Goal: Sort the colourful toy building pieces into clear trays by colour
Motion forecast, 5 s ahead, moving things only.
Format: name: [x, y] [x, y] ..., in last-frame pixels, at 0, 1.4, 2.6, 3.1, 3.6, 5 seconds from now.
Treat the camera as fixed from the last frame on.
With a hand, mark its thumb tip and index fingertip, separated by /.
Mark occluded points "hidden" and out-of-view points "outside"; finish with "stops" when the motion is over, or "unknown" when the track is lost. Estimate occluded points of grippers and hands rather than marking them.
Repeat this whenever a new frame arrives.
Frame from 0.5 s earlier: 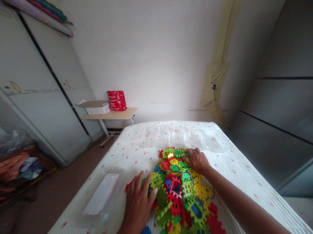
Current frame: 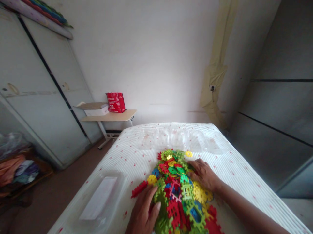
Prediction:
pile of colourful toy pieces: [180, 192] [179, 194] [185, 199] [180, 200] [184, 203] [185, 201]
right hand: [189, 174]/[187, 165] [177, 167]/[176, 157] [186, 168]/[178, 163] [175, 164]/[169, 163] [185, 177]/[182, 180] [202, 217]/[186, 195]

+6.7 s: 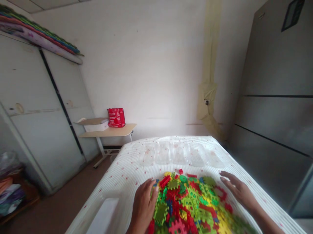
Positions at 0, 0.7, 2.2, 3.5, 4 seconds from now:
clear plastic container with white label: [104, 216] [104, 216] [104, 219] [116, 194] [116, 194]
left hand: [156, 189]/[157, 181] [162, 201]/[161, 188] outside/[98, 227] [186, 176]/[188, 173] [181, 185]/[188, 185]
right hand: [221, 178]/[218, 175] [207, 189]/[202, 181] [214, 182]/[210, 179] [209, 182]/[204, 175] [206, 188]/[201, 183]

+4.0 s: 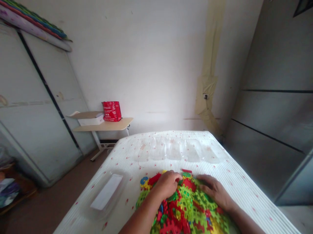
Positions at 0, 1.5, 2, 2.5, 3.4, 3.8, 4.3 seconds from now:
red toothed toy piece: hidden [187, 183] [189, 180] [187, 181] [184, 184] [219, 146] [211, 155]
small pinkish-red toy block: hidden [155, 193] [156, 193] [160, 200] hidden hidden [207, 147]
left hand: [175, 182]/[183, 181] [152, 196]/[154, 182] [151, 194]/[151, 182] [156, 198]/[152, 179] [152, 195]/[148, 179] [141, 190]/[142, 184] [143, 190]/[144, 185]
right hand: [200, 185]/[196, 179] [189, 189]/[179, 186] [190, 177]/[186, 176] unknown

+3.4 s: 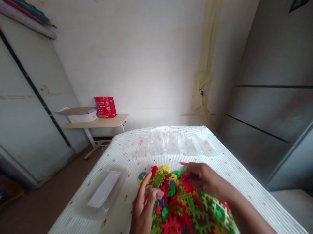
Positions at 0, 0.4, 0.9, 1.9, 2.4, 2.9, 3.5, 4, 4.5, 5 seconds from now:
red toothed toy piece: [186, 177] [217, 139] [209, 148] stops
green snowflake disc: hidden hidden hidden hidden [198, 172] [201, 173] [212, 167] [205, 168] [203, 169] [199, 170]
left hand: [154, 190]/[149, 174] [141, 185]/[142, 179] [143, 186]/[144, 180] [150, 191]/[149, 180] stops
right hand: [189, 180]/[189, 183] [217, 139]/[218, 140] [212, 143]/[213, 146] [204, 171]/[203, 171] [200, 175]/[198, 171] [204, 175]/[206, 177] [211, 169]/[208, 166] [207, 169]/[205, 170] [201, 167]/[201, 169] [202, 169]/[200, 170]

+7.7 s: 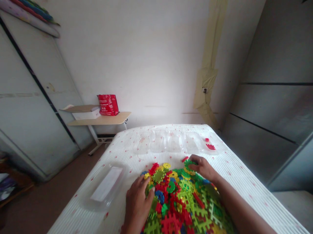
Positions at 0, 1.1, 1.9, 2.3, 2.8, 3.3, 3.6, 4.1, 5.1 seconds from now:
green snowflake disc: [189, 164] [167, 182] [166, 186] [166, 187] [165, 186] [164, 186] [144, 167] [139, 141] [141, 142]
green snowflake disc: [189, 169] [166, 188] [165, 193] [165, 191] [165, 189] [164, 189] [144, 169] [142, 161] [139, 149]
left hand: [150, 187]/[150, 178] [162, 189]/[161, 181] [163, 192]/[159, 196] [162, 193]/[160, 191] [162, 192]/[159, 186] [165, 193]/[162, 187] [145, 165]/[144, 163] [143, 145]/[140, 143] [144, 183]/[146, 178]
right hand: [189, 166]/[188, 166] [169, 186]/[169, 186] [170, 186]/[164, 186] [171, 190]/[170, 190] [168, 189]/[170, 183] [166, 194]/[171, 187] [174, 172]/[176, 174] [172, 175]/[174, 178] [181, 168]/[183, 170]

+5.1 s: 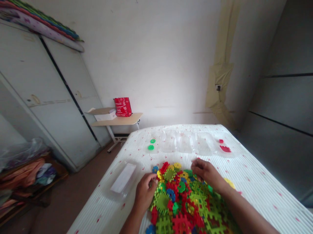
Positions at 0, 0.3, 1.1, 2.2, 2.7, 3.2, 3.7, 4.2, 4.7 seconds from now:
right hand: [192, 168]/[194, 171] [190, 172]/[186, 169] [202, 192]/[190, 182] [209, 191]/[203, 190] unknown

